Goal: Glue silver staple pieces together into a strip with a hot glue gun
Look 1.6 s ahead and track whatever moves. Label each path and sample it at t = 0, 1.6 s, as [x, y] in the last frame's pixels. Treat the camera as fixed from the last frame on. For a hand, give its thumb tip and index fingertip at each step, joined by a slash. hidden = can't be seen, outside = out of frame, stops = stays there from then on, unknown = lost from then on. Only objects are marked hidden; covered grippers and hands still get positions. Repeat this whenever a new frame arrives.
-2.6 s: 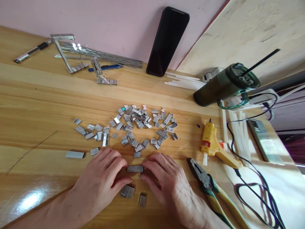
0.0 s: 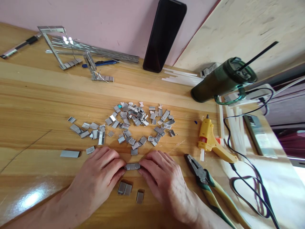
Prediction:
left hand: [120, 164]/[123, 170] [109, 190]/[123, 185]
right hand: [142, 166]/[139, 169] [211, 146]/[208, 132]

